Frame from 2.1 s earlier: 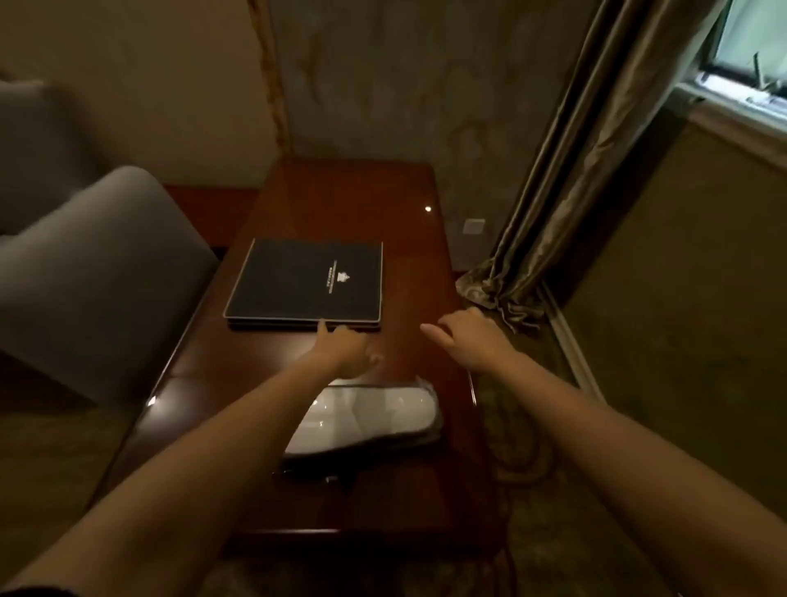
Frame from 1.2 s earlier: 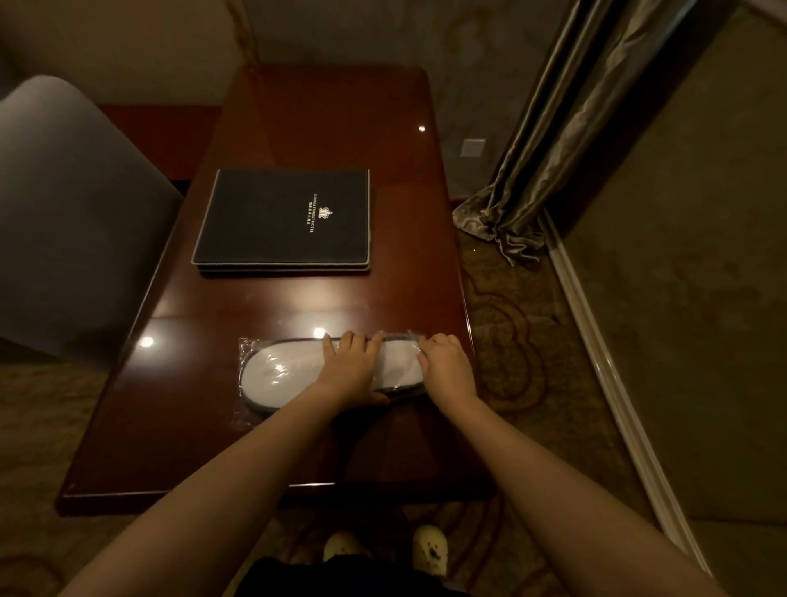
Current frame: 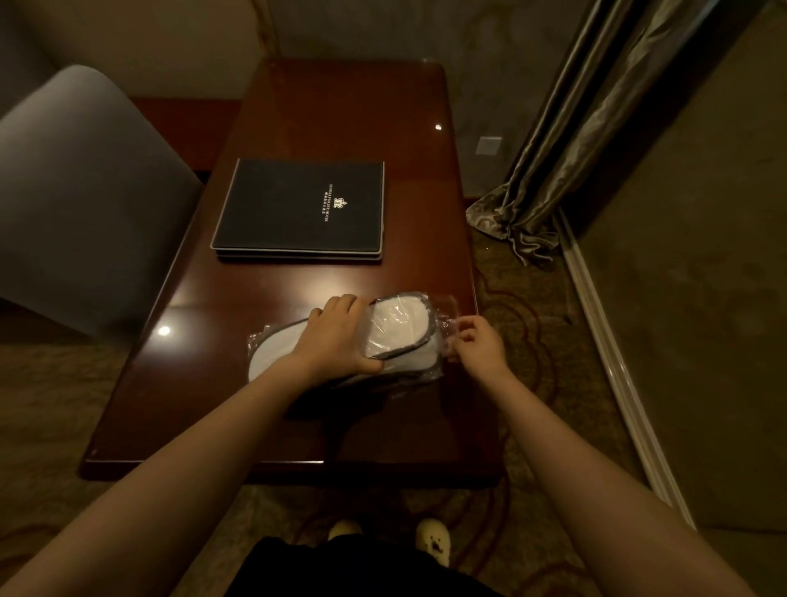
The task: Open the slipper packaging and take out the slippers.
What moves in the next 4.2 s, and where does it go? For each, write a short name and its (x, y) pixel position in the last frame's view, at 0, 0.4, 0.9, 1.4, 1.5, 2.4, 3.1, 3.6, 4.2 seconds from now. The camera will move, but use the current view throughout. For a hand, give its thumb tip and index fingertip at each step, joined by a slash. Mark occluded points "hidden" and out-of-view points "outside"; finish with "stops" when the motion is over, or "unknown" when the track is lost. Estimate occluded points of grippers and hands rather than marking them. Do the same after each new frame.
white slipper with dark trim: (342, 342) (333, 343) (328, 315) (360, 293) (357, 283) (356, 187) (400, 219) (400, 246) (395, 253)
stacked pair of white slippers: (369, 369) (369, 369) (369, 369) (369, 369) (369, 369) (369, 369) (369, 369) (369, 369) (356, 360)
clear plastic slipper bag: (347, 342) (334, 342) (327, 313) (350, 303) (345, 304) (343, 307) (259, 315) (252, 313) (250, 312)
clear plastic slipper bag: (369, 372) (369, 372) (369, 372) (369, 372) (369, 372) (369, 372) (369, 372) (369, 372) (354, 360)
left hand: (383, 363)/(370, 299) (375, 364)/(363, 292) (369, 340)/(350, 261) (355, 272)/(340, 224) (352, 267)/(345, 240) (325, 253)/(320, 244) (292, 267)/(290, 259) (320, 280)/(309, 250) (388, 393)/(389, 321)
right hand: (451, 340)/(451, 326) (425, 303)/(427, 296) (394, 269)/(391, 272) (420, 226)/(412, 227) (413, 208)/(405, 207) (370, 180)/(384, 177) (414, 228)/(422, 235) (410, 264)/(416, 282) (419, 349)/(424, 322)

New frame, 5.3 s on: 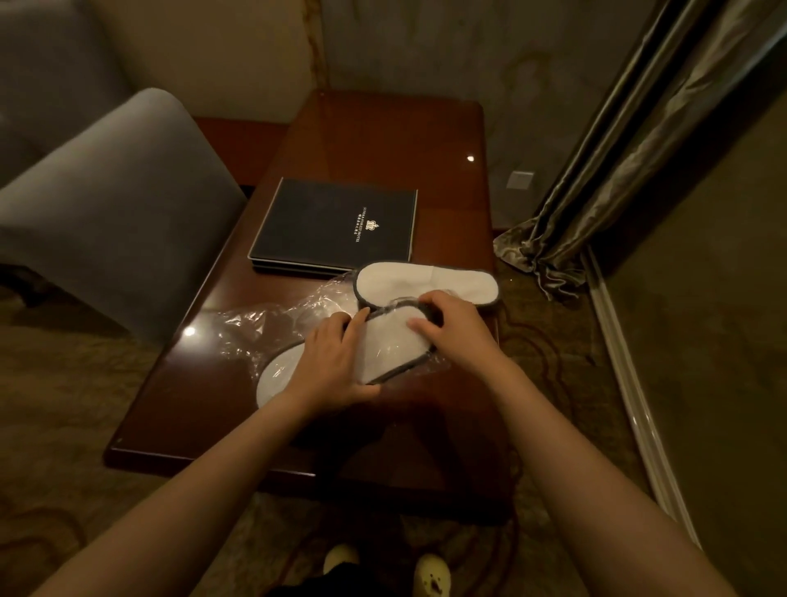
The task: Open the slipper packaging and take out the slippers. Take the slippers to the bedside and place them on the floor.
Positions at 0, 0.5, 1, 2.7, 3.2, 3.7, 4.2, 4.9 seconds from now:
white slipper with dark trim: (427, 283) (427, 283) (427, 283) (427, 283) (427, 263) (428, 244) (284, 280) outside
white slipper with dark trim: hidden hidden hidden hidden hidden hidden (286, 327) outside
stacked pair of white slippers: (350, 357) (372, 347) (392, 325) (475, 263) (474, 281) (487, 250) (351, 237) outside
clear plastic slipper bag: (350, 357) (360, 353) (343, 352) (314, 389) stops
left hand: (384, 387)/(362, 312) (389, 389)/(360, 309) (359, 325)/(351, 303) (451, 306)/(450, 311) unknown
right hand: (409, 317)/(414, 299) (413, 307)/(405, 290) (432, 278)/(420, 267) (497, 272)/(497, 270) (496, 293)/(494, 292) (513, 266)/(509, 262) (383, 255)/(383, 250) outside

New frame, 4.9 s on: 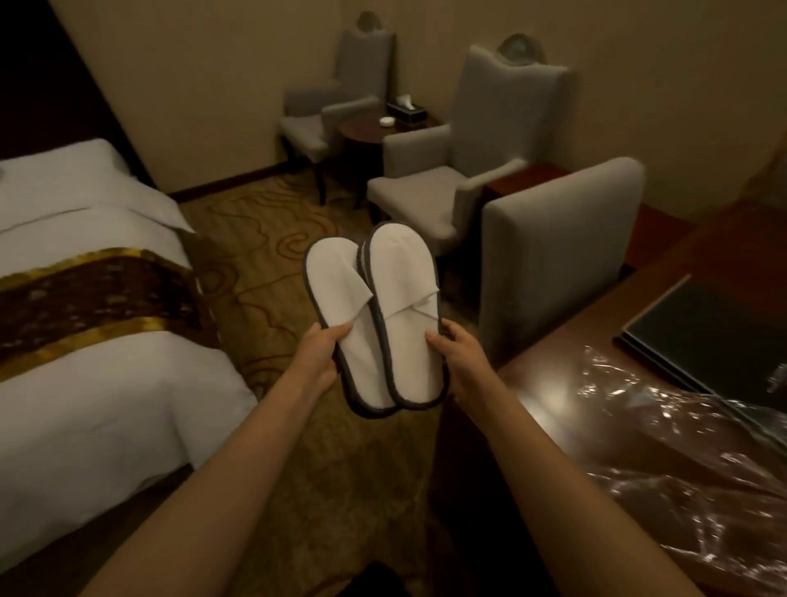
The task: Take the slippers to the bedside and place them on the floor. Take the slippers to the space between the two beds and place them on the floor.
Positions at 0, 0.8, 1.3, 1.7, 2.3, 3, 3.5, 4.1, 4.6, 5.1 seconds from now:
white slipper with dark trim: (350, 322) (252, 279) (229, 223) (230, 189) (200, 173) (198, 184) (236, 238) (249, 294) (237, 265) (203, 198)
white slipper with dark trim: (347, 369) hidden hidden hidden hidden hidden hidden hidden (242, 274) (208, 211)
stacked pair of white slippers: (406, 315) (284, 249) (252, 199) (248, 169) (206, 150) (190, 157) (221, 217) (239, 279) (231, 235) (231, 235)
left hand: (355, 326)/(350, 315) (249, 280)/(249, 282) (228, 225)/(227, 231) (229, 193)/(229, 199) (202, 182)/(200, 186) (205, 193)/(198, 202) (241, 246)/(240, 257) (254, 301)/(253, 312) (240, 273)/(228, 279) (205, 207)/(188, 208)
right hand: (423, 332)/(422, 324) (304, 261)/(303, 261) (270, 213)/(270, 215) (264, 182)/(264, 186) (221, 163)/(220, 168) (201, 174)/(199, 181) (231, 230)/(229, 237) (244, 289)/(241, 293) (231, 266)/(214, 269) (193, 206)/(191, 212)

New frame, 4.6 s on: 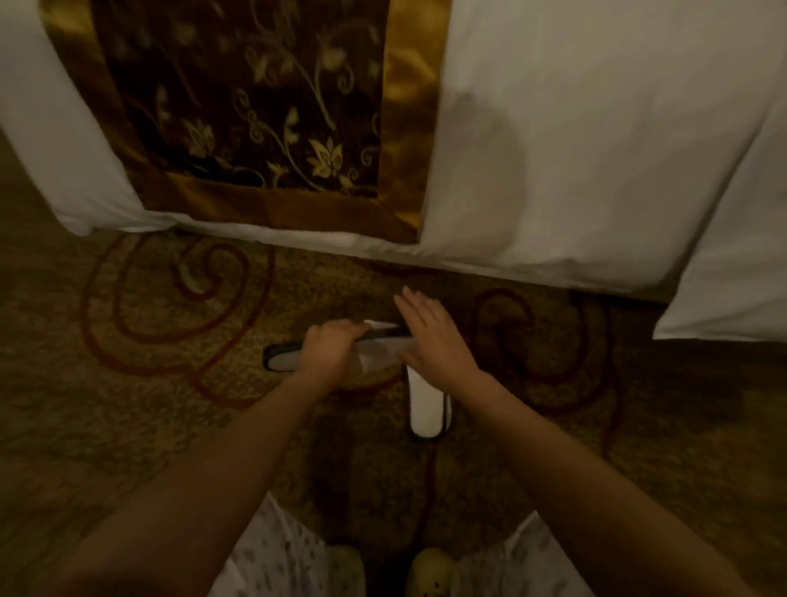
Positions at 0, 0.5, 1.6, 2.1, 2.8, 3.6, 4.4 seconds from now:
white slipper with dark trim: (350, 348) (136, 109) hidden outside outside outside outside
white slipper with dark trim: (350, 357) (107, 98) hidden outside outside outside outside
left hand: (364, 356)/(369, 320) (70, 43)/outside unknown
right hand: (395, 344)/(399, 293) (264, 49)/(256, 53) unknown

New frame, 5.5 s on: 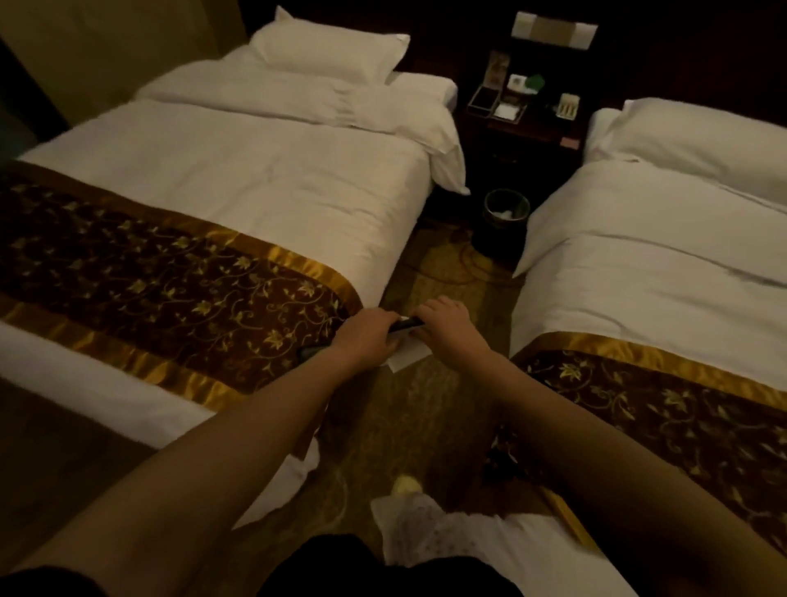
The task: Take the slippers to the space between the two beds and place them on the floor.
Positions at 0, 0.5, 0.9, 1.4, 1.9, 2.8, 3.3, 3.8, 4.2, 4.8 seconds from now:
white slipper with dark trim: (384, 338) (430, 256) (437, 286) (435, 328) (438, 330) stops
white slipper with dark trim: (393, 352) (416, 344) (424, 341) (430, 338) (425, 354) (424, 363) (426, 366) stops
left hand: (401, 334)/(399, 331) (429, 226)/(424, 233) (424, 266)/(424, 271) (415, 322)/(417, 324) (409, 339)/(407, 344) (405, 349)/(404, 341) (410, 347)/(407, 338) (421, 329)/(416, 318) (421, 327)/(417, 318) (423, 335)/(418, 326)
right hand: (413, 325)/(412, 312) (437, 218)/(457, 186) (430, 264)/(444, 254) (430, 315)/(435, 305) (427, 332)/(433, 319) (421, 374)/(431, 352) (425, 365)/(438, 350) (438, 350)/(449, 343) (445, 346)/(455, 339) (443, 348)/(455, 345)

